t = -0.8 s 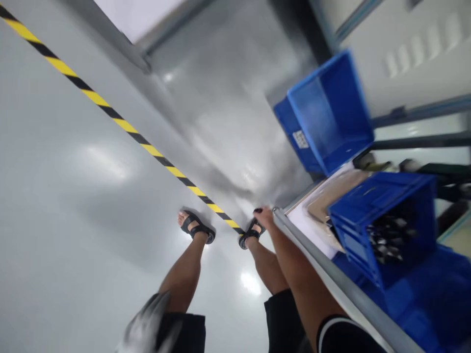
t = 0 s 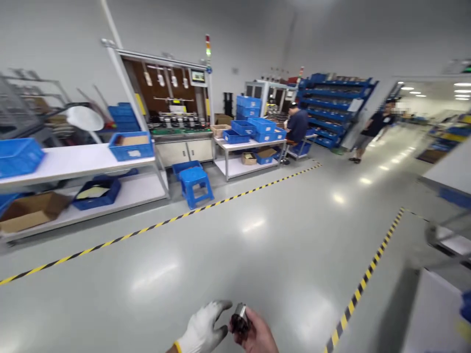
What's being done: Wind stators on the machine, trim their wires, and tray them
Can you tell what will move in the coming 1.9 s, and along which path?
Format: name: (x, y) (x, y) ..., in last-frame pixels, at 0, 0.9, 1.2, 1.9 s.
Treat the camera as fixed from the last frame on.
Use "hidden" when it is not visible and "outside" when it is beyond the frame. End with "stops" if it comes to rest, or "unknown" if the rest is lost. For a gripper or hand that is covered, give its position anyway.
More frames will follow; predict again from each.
copper-wound stator: (239, 320) (195, 164) (188, 141) (186, 125)

